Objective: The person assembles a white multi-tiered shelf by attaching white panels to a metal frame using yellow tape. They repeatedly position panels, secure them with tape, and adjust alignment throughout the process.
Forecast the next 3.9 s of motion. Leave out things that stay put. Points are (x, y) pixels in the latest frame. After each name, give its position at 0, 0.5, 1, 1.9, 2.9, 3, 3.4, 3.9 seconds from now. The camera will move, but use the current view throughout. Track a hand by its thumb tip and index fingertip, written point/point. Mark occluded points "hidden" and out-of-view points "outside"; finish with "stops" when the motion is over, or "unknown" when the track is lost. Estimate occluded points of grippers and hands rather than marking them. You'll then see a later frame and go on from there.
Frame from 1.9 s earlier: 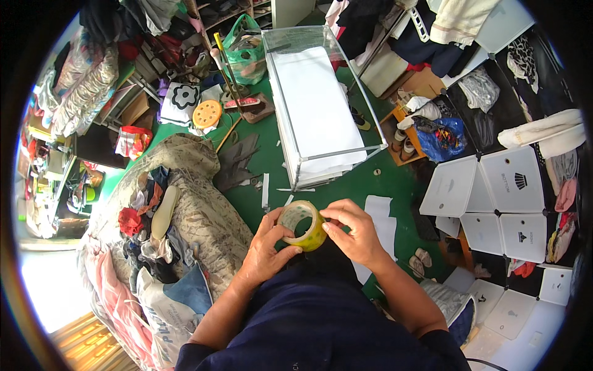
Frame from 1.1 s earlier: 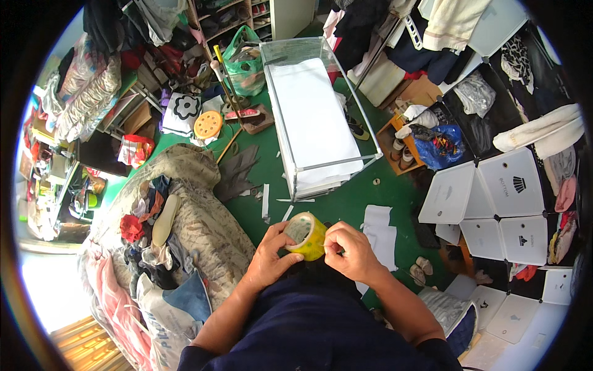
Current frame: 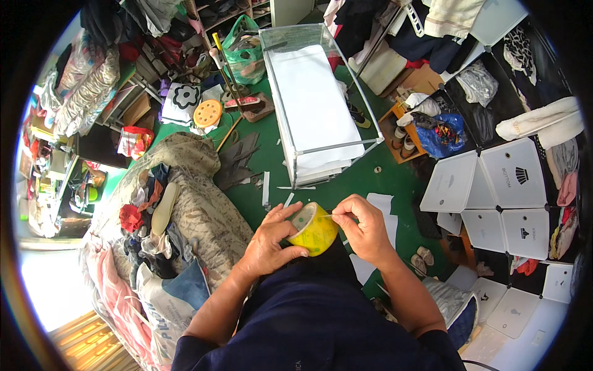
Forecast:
yellow roll of packing tape: (312, 229) (295, 233) (273, 246) (282, 264) (207, 245) (202, 253) (214, 233) (257, 71)
strip of clear tape: (327, 216) (328, 218) (348, 222) (480, 327) (464, 277) (458, 269) (452, 264) (482, 224)
left hand: (308, 254)/(296, 237) (303, 239)/(286, 215) (284, 254)/(284, 229) (316, 331)/(346, 328) (217, 248)/(214, 245) (213, 253)/(210, 250) (215, 235)/(213, 232) (262, 78)/(262, 74)
right hand: (337, 215)/(342, 214) (348, 215)/(350, 215) (409, 202)/(411, 198) (558, 304)/(539, 315) (532, 180)/(520, 185) (518, 159)/(509, 179) (511, 143)/(501, 167) (512, 166)/(513, 153)

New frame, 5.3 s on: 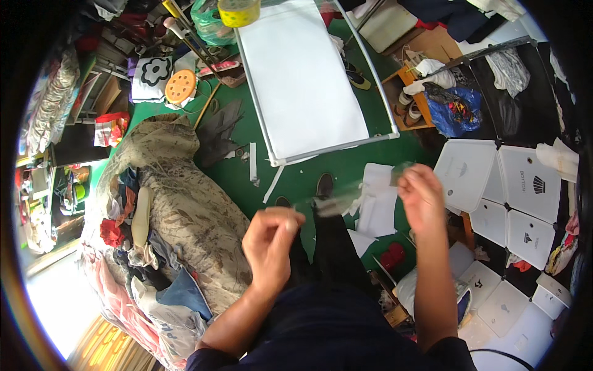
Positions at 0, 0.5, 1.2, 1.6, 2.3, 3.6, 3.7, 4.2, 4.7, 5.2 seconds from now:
strip of clear tape: (348, 195) (332, 165) (325, 166) (338, 179) (350, 182) (372, 183) (358, 174) (330, 165) (326, 164) (325, 163)
left hand: (294, 231)/(294, 229) (290, 175)/(292, 179) (283, 173)/(284, 177) (306, 189)/(305, 189) (350, 208)/(357, 199) (341, 190)/(338, 190) (317, 186)/(315, 186) (287, 168)/(286, 169) (284, 166)/(283, 169) (284, 163)/(280, 168)
right hand: (415, 177)/(416, 173) (370, 150)/(372, 150) (362, 151)/(365, 148) (373, 172)/(372, 167) (360, 203)/(355, 188) (410, 181)/(407, 178) (400, 168)/(398, 165) (369, 151)/(369, 151) (362, 147)/(362, 149) (360, 145)/(361, 148)

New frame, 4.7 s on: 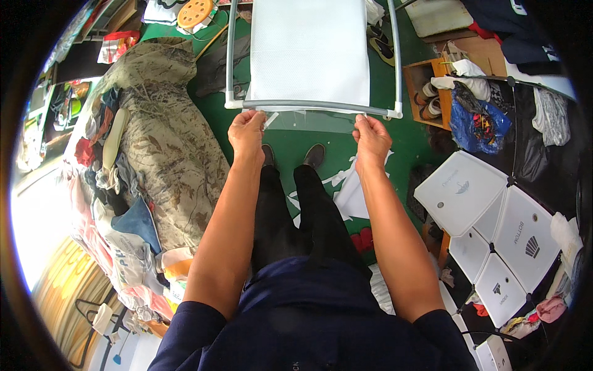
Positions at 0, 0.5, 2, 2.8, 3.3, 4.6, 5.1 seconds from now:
right hand: (359, 115)/(359, 118) (358, 113)/(359, 118) (360, 114)/(360, 117) (359, 114)/(358, 117) (360, 114)/(360, 117) (356, 108)/(362, 115) (333, 106)/(351, 117)

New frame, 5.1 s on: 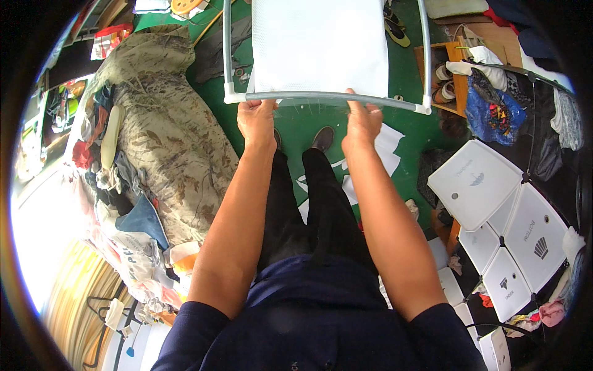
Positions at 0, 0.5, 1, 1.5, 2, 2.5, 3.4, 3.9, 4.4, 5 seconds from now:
strip of clear tape: (321, 109) (325, 108) (324, 107) (323, 108) (321, 108) (321, 107) (317, 88) stops
left hand: (272, 93)/(263, 101) (274, 98)/(265, 102) (276, 93)/(267, 99) (276, 99)/(265, 100) (269, 103)/(261, 108) (267, 102)/(258, 101) (265, 95)/(259, 108) (265, 91)/(255, 100) (264, 93)/(249, 92) (265, 97)/(259, 99)
right hand: (347, 92)/(365, 103) (322, 92)/(324, 104) (283, 92)/(305, 103) (336, 99)/(337, 104) (370, 108)/(370, 111) (370, 107)/(370, 106) (369, 95)/(371, 99) (368, 89)/(370, 94) (364, 89)/(367, 93) (317, 104)/(316, 83)

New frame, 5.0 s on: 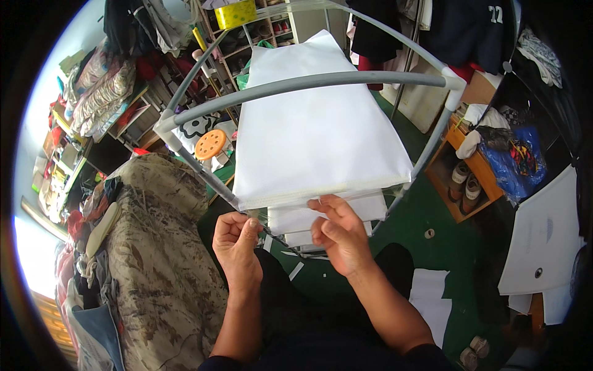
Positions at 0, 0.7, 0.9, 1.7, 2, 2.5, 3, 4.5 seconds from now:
left hand: (253, 218)/(245, 222) (258, 208)/(232, 195) (260, 205)/(235, 191) (262, 210)/(244, 193) (261, 202)/(236, 189) (257, 200)/(233, 192) (257, 206)/(232, 205) (259, 189)/(285, 198)
right hand: (324, 222)/(321, 198) (293, 210)/(295, 206) (293, 207)/(293, 202) (276, 207)/(275, 200) (277, 205)/(275, 193) (276, 196)/(277, 183) (271, 196)/(272, 182) (298, 202)/(290, 195)

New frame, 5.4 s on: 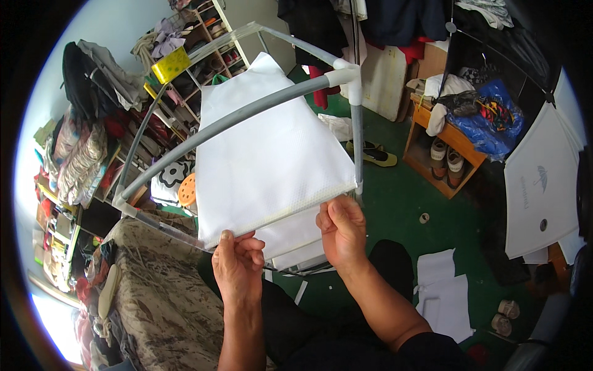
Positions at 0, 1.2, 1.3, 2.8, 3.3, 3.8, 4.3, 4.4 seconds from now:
right hand: (334, 205)/(330, 205) (339, 218)/(337, 206) (341, 219)/(340, 206) (353, 194)/(354, 192) (356, 195)/(357, 198) (357, 194)/(369, 182) (352, 192)/(360, 182) (352, 192)/(361, 182)

